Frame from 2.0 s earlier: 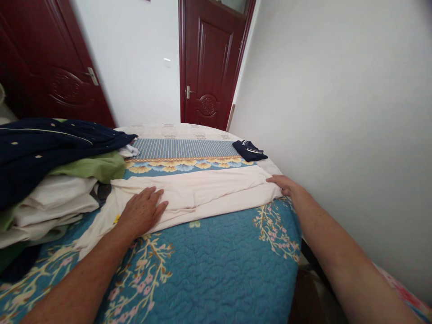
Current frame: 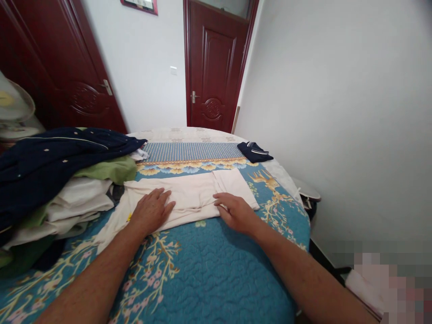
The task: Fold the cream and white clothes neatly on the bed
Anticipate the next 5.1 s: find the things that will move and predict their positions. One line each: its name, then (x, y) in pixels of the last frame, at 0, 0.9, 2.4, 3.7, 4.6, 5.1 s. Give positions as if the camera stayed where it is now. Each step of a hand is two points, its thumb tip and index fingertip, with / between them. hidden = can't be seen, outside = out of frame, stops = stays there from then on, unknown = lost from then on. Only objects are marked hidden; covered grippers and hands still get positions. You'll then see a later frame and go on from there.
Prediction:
cream T-shirt with red print: (189, 197) (179, 198) (180, 198) (174, 198) (175, 196) (172, 191)
left hand: (172, 202)/(170, 193) (221, 203)/(225, 203) (219, 186)/(223, 180) (225, 205)/(225, 189) (234, 196)/(232, 183) (209, 181)/(209, 170)
right hand: (220, 206)/(215, 203) (243, 212)/(243, 197) (252, 209)/(246, 205) (231, 174)/(234, 171) (237, 203)/(240, 189) (246, 196)/(246, 187)

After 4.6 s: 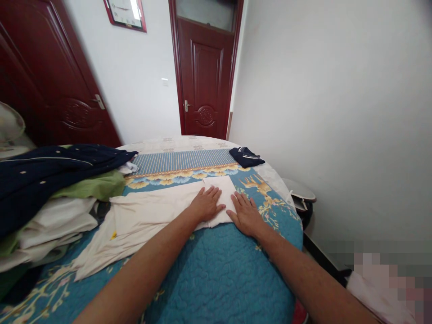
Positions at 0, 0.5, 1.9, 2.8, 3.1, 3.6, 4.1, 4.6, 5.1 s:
cream T-shirt with red print: (165, 209) (163, 204) (172, 214) (157, 219) (153, 212) (170, 212) (169, 214) (143, 217) (144, 216)
left hand: (225, 205)/(223, 191) (199, 191)/(199, 179) (128, 208)/(131, 208) (149, 210)/(150, 207) (174, 221)/(172, 207) (166, 221)/(170, 212) (160, 225)/(166, 217) (178, 218)/(179, 203) (179, 219)/(176, 203)
right hand: (229, 211)/(232, 196) (237, 203)/(237, 194) (206, 184)/(213, 185) (179, 194)/(179, 199) (192, 200)/(192, 194) (188, 204)/(188, 195) (185, 207)/(185, 197) (183, 210)/(183, 199) (185, 191)/(193, 183)

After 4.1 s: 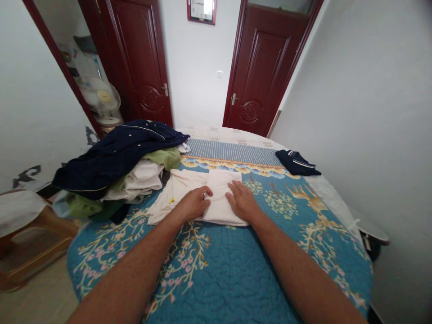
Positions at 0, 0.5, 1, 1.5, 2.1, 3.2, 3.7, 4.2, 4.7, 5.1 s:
cream T-shirt with red print: (213, 195) (194, 191) (193, 191) (192, 193) (192, 190) (209, 192) (204, 198) (205, 199) (251, 200) (257, 199)
left hand: (206, 202)/(212, 197) (223, 202)/(224, 189) (222, 204)/(220, 188) (220, 202)/(220, 188) (223, 195)/(221, 182) (206, 209)/(210, 197) (178, 188)/(179, 184) (166, 185)/(169, 184) (178, 189)/(180, 188) (199, 181)/(201, 184)
right hand: (229, 194)/(228, 185) (227, 197)/(227, 186) (228, 179)/(235, 174) (229, 187)/(232, 178) (225, 215)/(230, 196) (239, 202)/(241, 189) (243, 193)/(242, 197) (237, 190)/(237, 191) (281, 192)/(282, 195) (285, 184)/(286, 184)

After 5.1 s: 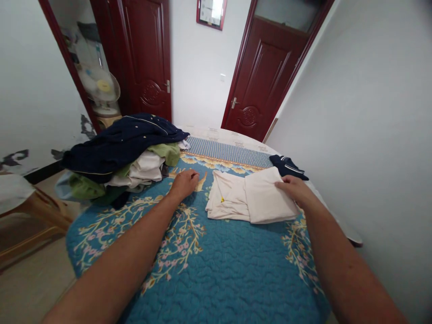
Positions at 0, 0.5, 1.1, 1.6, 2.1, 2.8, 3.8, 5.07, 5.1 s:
cream T-shirt with red print: (250, 196) (227, 197) (227, 195) (226, 195) (225, 198) (232, 191) (231, 189) (227, 196) (227, 195)
left hand: (197, 176)/(199, 179) (199, 181)/(202, 182) (222, 198)/(220, 185) (221, 194)/(220, 185) (225, 177)/(221, 170) (239, 223)/(238, 206) (241, 214)/(240, 209) (226, 198)/(222, 185) (225, 198)/(221, 185)
right hand: (276, 184)/(277, 185) (227, 178)/(226, 173) (237, 187)/(235, 181) (231, 193)/(233, 183) (232, 191)/(237, 182) (251, 198)/(250, 198) (252, 221)/(252, 222) (228, 186)/(231, 177) (227, 186)/(230, 177)

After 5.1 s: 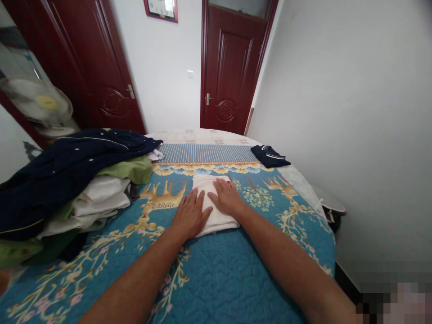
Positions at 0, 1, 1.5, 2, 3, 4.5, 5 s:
cream T-shirt with red print: (211, 203) (211, 205) (214, 204) (214, 199) (205, 197) (224, 213) (221, 214)
left hand: (210, 208)/(204, 193) (206, 182)/(199, 175) (209, 208)/(208, 193) (215, 230)/(220, 208) (182, 191)/(196, 184) (211, 224)/(202, 230) (218, 185)/(218, 189)
right hand: (209, 193)/(213, 182) (216, 181)/(218, 173) (223, 181)/(219, 177) (229, 199)/(234, 187) (234, 188)/(229, 179) (243, 186)/(244, 178) (238, 197)/(240, 178)

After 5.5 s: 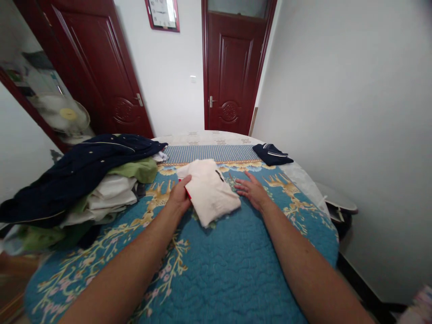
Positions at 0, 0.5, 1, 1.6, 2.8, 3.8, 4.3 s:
cream T-shirt with red print: (209, 190) (190, 185) (192, 189) (206, 198) stops
left hand: (190, 177)/(190, 172) (171, 195)/(166, 190) (178, 197)/(170, 195) (182, 192)/(179, 198) (180, 189)/(176, 188) (178, 189)/(177, 177) (184, 191)/(181, 179)
right hand: (239, 181)/(244, 172) (225, 187)/(224, 185) (217, 192)/(220, 193) (228, 182)/(232, 186) (230, 179)/(230, 181) (229, 182)/(230, 182) (225, 182)/(226, 174)

